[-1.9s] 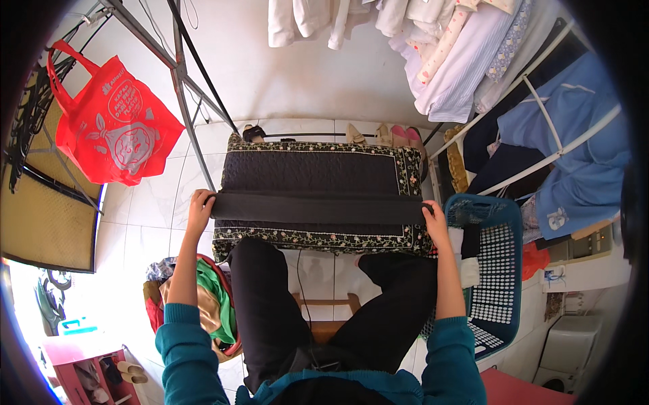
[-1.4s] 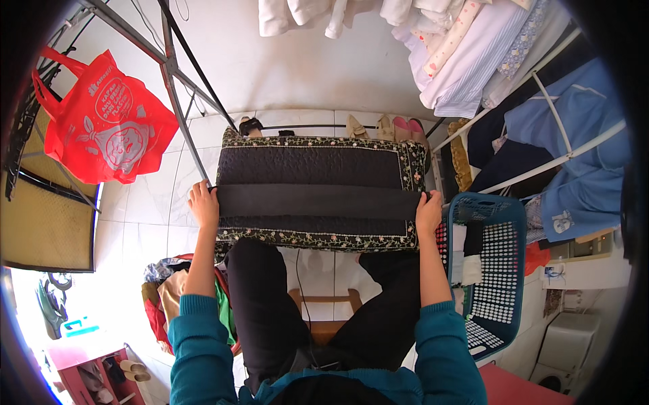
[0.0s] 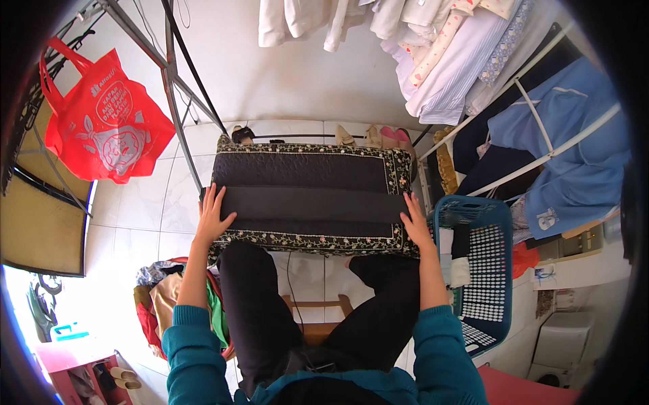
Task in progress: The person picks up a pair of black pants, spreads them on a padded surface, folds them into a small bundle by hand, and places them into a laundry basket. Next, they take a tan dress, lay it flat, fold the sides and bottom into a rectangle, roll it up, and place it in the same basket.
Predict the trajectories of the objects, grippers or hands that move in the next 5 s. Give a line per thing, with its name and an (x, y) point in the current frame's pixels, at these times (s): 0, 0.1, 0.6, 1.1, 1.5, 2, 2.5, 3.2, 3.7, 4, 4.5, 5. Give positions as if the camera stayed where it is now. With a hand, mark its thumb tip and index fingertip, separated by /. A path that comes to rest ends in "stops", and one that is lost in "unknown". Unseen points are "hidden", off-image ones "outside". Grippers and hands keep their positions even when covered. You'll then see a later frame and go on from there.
black pants: (312, 204) (311, 207) (312, 220) (313, 222) (304, 220) (308, 220) (297, 220) (294, 221) (310, 221) (307, 223) stops
left hand: (233, 213)/(223, 188) (220, 222)/(216, 195) (199, 212)/(202, 205) (227, 216)/(223, 200) (229, 222)/(219, 203) (370, 236)/(366, 210) (359, 211)/(352, 202) (357, 230)/(362, 209) (377, 230)/(379, 209) (359, 211)/(360, 204) (347, 222)/(348, 205) (349, 228)/(351, 209)
right hand: (403, 217)/(406, 195) (408, 224)/(407, 200) (426, 210)/(423, 199) (405, 207)/(410, 196) (375, 220)/(387, 202) (395, 219)/(407, 217) (363, 230)/(372, 209) (370, 214)/(381, 198) (389, 215)/(398, 207) (370, 223)/(377, 209) (356, 224)/(358, 205) (360, 221)/(380, 207)

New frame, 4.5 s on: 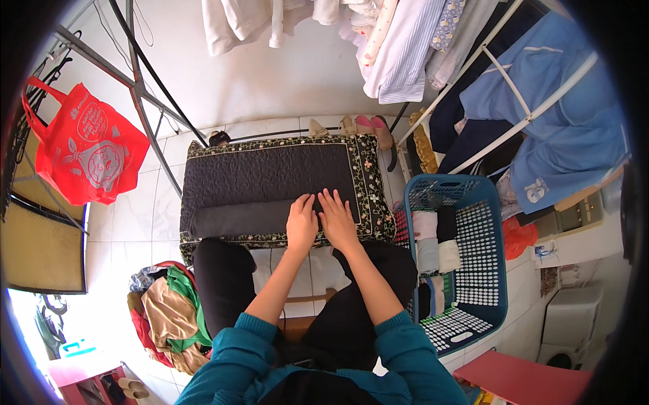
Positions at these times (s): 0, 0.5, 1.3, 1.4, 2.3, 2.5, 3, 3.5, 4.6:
black pants: (264, 218) (268, 215) (264, 218) (264, 219) (258, 218) (266, 216) (271, 218) (285, 216) (261, 216)
left hand: (312, 212)/(311, 195) (316, 218)/(315, 199) (299, 205)/(294, 195) (298, 207)/(293, 196) (291, 215)/(281, 195) (303, 216)/(300, 199) (299, 198)/(296, 201) (319, 220)/(318, 205) (279, 220)/(279, 204)
right hand: (322, 214)/(321, 194) (326, 210)/(347, 194) (310, 217)/(311, 194) (310, 212)/(310, 192) (307, 212)/(317, 195) (315, 207)/(323, 194) (314, 213)/(322, 195) (331, 208)/(346, 198) (284, 221)/(285, 200)

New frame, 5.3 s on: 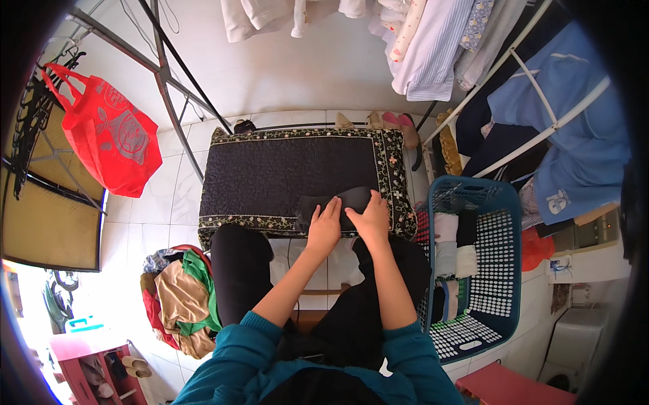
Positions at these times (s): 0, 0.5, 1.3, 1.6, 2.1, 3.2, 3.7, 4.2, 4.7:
black pants: (333, 206) (302, 212) (396, 231) (466, 257) (459, 300) hidden hidden hidden hidden
tan dress: (182, 299) (182, 299) (182, 299) (182, 299) (182, 299) (182, 299) (170, 305) (187, 308) (150, 288)
green garment: (203, 280) (203, 280) (203, 280) (203, 280) (203, 280) (203, 280) (203, 280) (225, 317) (193, 326)
left hand: (335, 223)/(340, 200) (298, 195)/(302, 206) (365, 231)/(376, 222) (403, 279)/(411, 262) (392, 277)/(400, 268) (289, 263)/(292, 257) (188, 294)/(188, 294) (243, 319)/(221, 318) (138, 320)/(132, 318)
right hand: (349, 210)/(375, 191) (295, 229)/(302, 200) (381, 254)/(426, 232) (453, 269)/(480, 257) (459, 303)/(469, 298) (425, 240)/(428, 228) (323, 273)/(325, 258) (185, 267)/(184, 269) (156, 271)/(154, 268)

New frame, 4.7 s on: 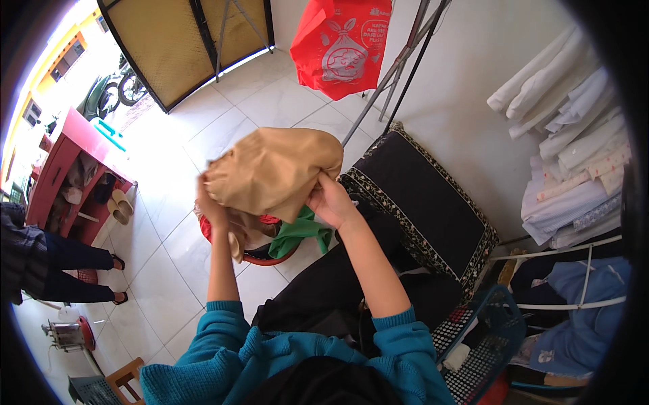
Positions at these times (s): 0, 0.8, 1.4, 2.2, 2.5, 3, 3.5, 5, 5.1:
tan dress: (270, 174) (375, 152) (411, 222) (408, 261) (387, 257) (399, 257) (437, 245) (401, 239) (424, 222)
left hand: (213, 184)/(207, 177) (311, 136)/(307, 111) (225, 126)/(220, 126) (345, 264)/(348, 256) (335, 278)/(341, 268) (327, 238)/(334, 230) (359, 158)/(367, 155) (295, 185)/(288, 169) (295, 160)/(291, 143)
right hand: (311, 170)/(300, 165) (487, 166)/(486, 157) (528, 307)/(524, 300) (488, 348)/(491, 345) (425, 328)/(415, 338) (457, 337)/(445, 336) (511, 284)/(508, 283) (488, 234)/(493, 233) (521, 237)/(526, 235)

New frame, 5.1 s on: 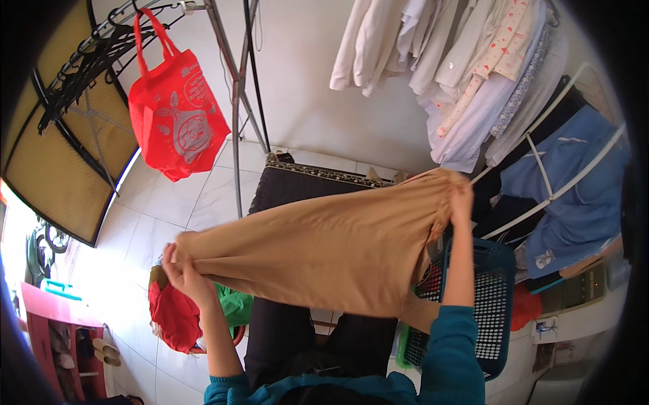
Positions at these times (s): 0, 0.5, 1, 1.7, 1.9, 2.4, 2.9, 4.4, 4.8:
tan dress: (324, 248) (348, 235) (342, 233) (359, 269) (357, 266) (351, 204) (342, 249) (315, 228) (318, 225)
left hand: (187, 260)/(175, 249) (290, 284)/(285, 259) (270, 274)/(269, 265) (274, 251)/(256, 234) (253, 246)/(250, 243) (203, 266)/(211, 257) (252, 272)/(246, 264) (253, 219)/(257, 218) (252, 266)/(242, 260)
right hand: (449, 183)/(454, 177) (433, 240)/(435, 257) (428, 251)/(421, 249) (471, 269)/(479, 260) (467, 268)/(468, 260) (459, 129)/(456, 119) (426, 241)/(419, 238) (394, 201)/(389, 201) (412, 183)/(413, 186)

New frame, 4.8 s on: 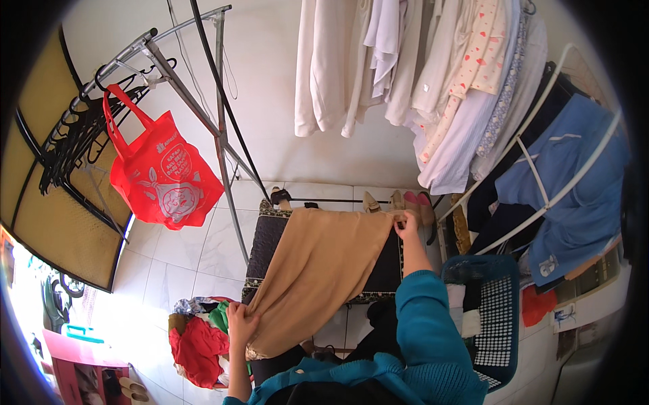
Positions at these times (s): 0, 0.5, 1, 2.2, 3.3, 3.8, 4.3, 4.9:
tan dress: (314, 268) (308, 270) (303, 270) (319, 293) (324, 309) (329, 328) (325, 344) outside
left hand: (257, 315)/(248, 310) (252, 311)/(244, 308) (245, 323)/(242, 315) (247, 307)/(236, 282) (229, 346)/(235, 336) (207, 357)/(214, 347) (203, 396)/(207, 391) outside/(157, 403)
right hand: (405, 209)/(407, 210) (371, 228)/(371, 228) (322, 287)/(317, 285) (402, 300)/(399, 282) (424, 332)/(415, 317) (445, 356)/(436, 347) (443, 393)/(441, 385) outside

